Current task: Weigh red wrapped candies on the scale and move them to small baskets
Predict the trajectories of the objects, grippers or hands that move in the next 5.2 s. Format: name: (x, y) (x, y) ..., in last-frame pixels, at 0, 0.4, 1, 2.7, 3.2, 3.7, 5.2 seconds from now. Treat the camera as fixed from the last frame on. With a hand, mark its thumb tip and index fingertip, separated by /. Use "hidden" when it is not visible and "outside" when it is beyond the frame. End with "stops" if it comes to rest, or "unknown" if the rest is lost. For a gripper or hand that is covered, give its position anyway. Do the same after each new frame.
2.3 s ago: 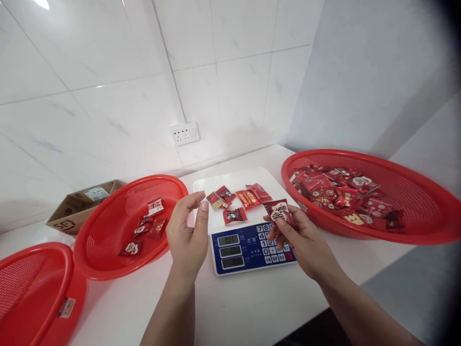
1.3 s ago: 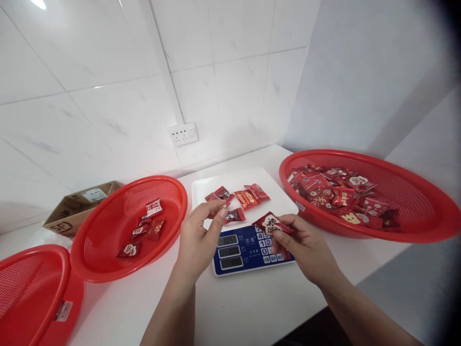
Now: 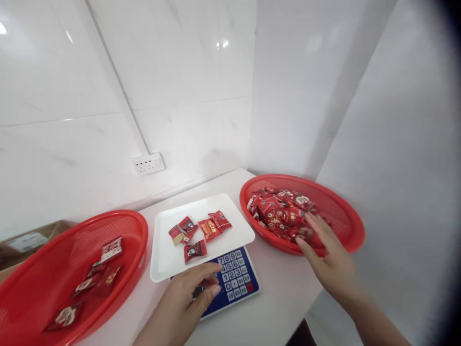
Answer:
small red and black candy: (188, 227) (188, 227) (188, 227) (182, 229) (168, 254) (169, 258) hidden
small red and black candy: (195, 251) (195, 251) (195, 251) (195, 251) (195, 251) (195, 251) (161, 261)
left hand: (215, 283)/(222, 269) (172, 304)/(174, 296) outside (176, 239)/(185, 228) (82, 289)/(98, 277) (173, 256)/(175, 243) (148, 268)/(166, 252)

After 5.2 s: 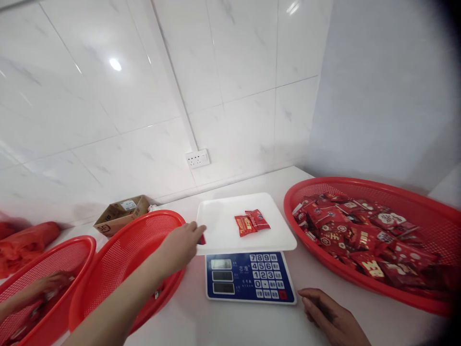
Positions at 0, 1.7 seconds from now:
red candy with gold lettering: (246, 225) (159, 246)
left hand: (191, 241)/(205, 233) (154, 252)/(156, 250)
right hand: (302, 300)/(297, 299) (311, 311)/(302, 312)

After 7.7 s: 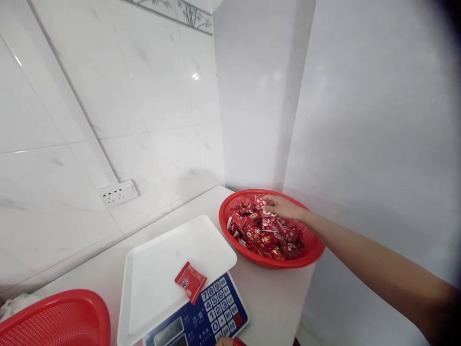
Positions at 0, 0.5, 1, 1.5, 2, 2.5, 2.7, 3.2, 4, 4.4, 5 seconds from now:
red candy with large gold character: hidden hidden outside outside outside outside outside outside (221, 310) (193, 282) (193, 282)
red polka-dot candy: (262, 203) (217, 211) (203, 226) (197, 232) (211, 237) outside outside outside outside stops
dark red candy with white emblem: hidden (221, 238) (206, 250) (204, 252) (196, 260) stops
right hand: (260, 207)/(261, 206) (215, 220)/(213, 216) (202, 235)/(200, 229) (201, 234)/(196, 228) (211, 246)/(210, 237) unknown

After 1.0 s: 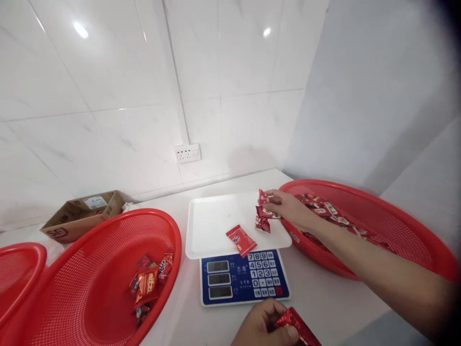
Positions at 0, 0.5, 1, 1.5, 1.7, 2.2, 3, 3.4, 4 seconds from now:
red candy with large gold character: (297, 327) (293, 322) (293, 322) (278, 307) (278, 320) (283, 327) (280, 271) (252, 239) (252, 239)
red polka-dot candy: (264, 198) (255, 201) (272, 210) (301, 328) (292, 327) (303, 343) (292, 325) stops
dark red candy with white emblem: (264, 219) (261, 221) (254, 224) stops
left hand: (297, 331)/(289, 325) (296, 330)/(287, 323) (298, 331)/(296, 330) (276, 304)/(289, 305) (301, 339)/(298, 311) outside/(279, 288) (302, 336)/(300, 312) (302, 334)/(298, 324) (306, 338)/(288, 327)
right hand: (262, 205)/(259, 199) (259, 204)/(255, 198) (272, 217)/(270, 210) unknown

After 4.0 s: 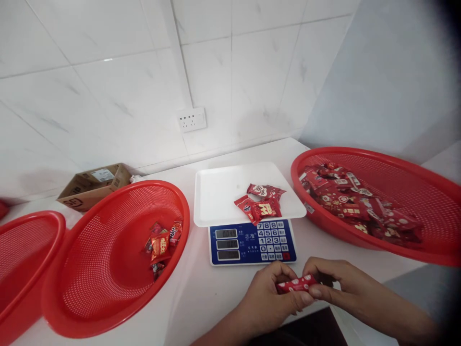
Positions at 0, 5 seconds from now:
red polka-dot candy: (297, 284) (291, 262)
left hand: (317, 299)/(295, 286) (290, 264)/(277, 241)
right hand: (302, 288)/(312, 296) (375, 200)/(365, 185)

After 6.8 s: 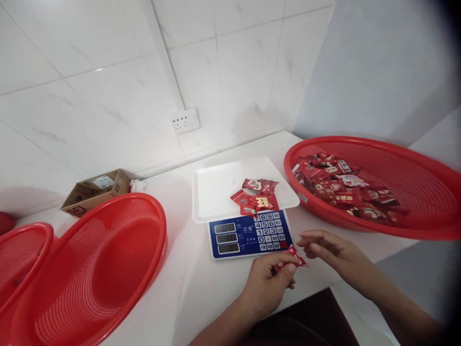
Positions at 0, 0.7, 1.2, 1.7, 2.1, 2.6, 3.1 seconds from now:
red polka-dot candy: (294, 257) (287, 257) (289, 255) (270, 250) (252, 271) (285, 287) (285, 283)
small dark red candy: hidden (295, 303) (295, 303) (302, 272) (253, 194) hidden hidden
left hand: (298, 265)/(304, 264) (292, 272)/(304, 271) (291, 271)/(302, 262) (272, 270)/(282, 258) (251, 282)/(251, 258) (294, 309)/(290, 269) (270, 249)/(259, 225)
right hand: (308, 244)/(299, 236) (293, 257)/(283, 245) (308, 302)/(299, 278) (301, 269)/(291, 267) (271, 241)/(259, 218) (286, 296)/(271, 293) (290, 289)/(276, 285)

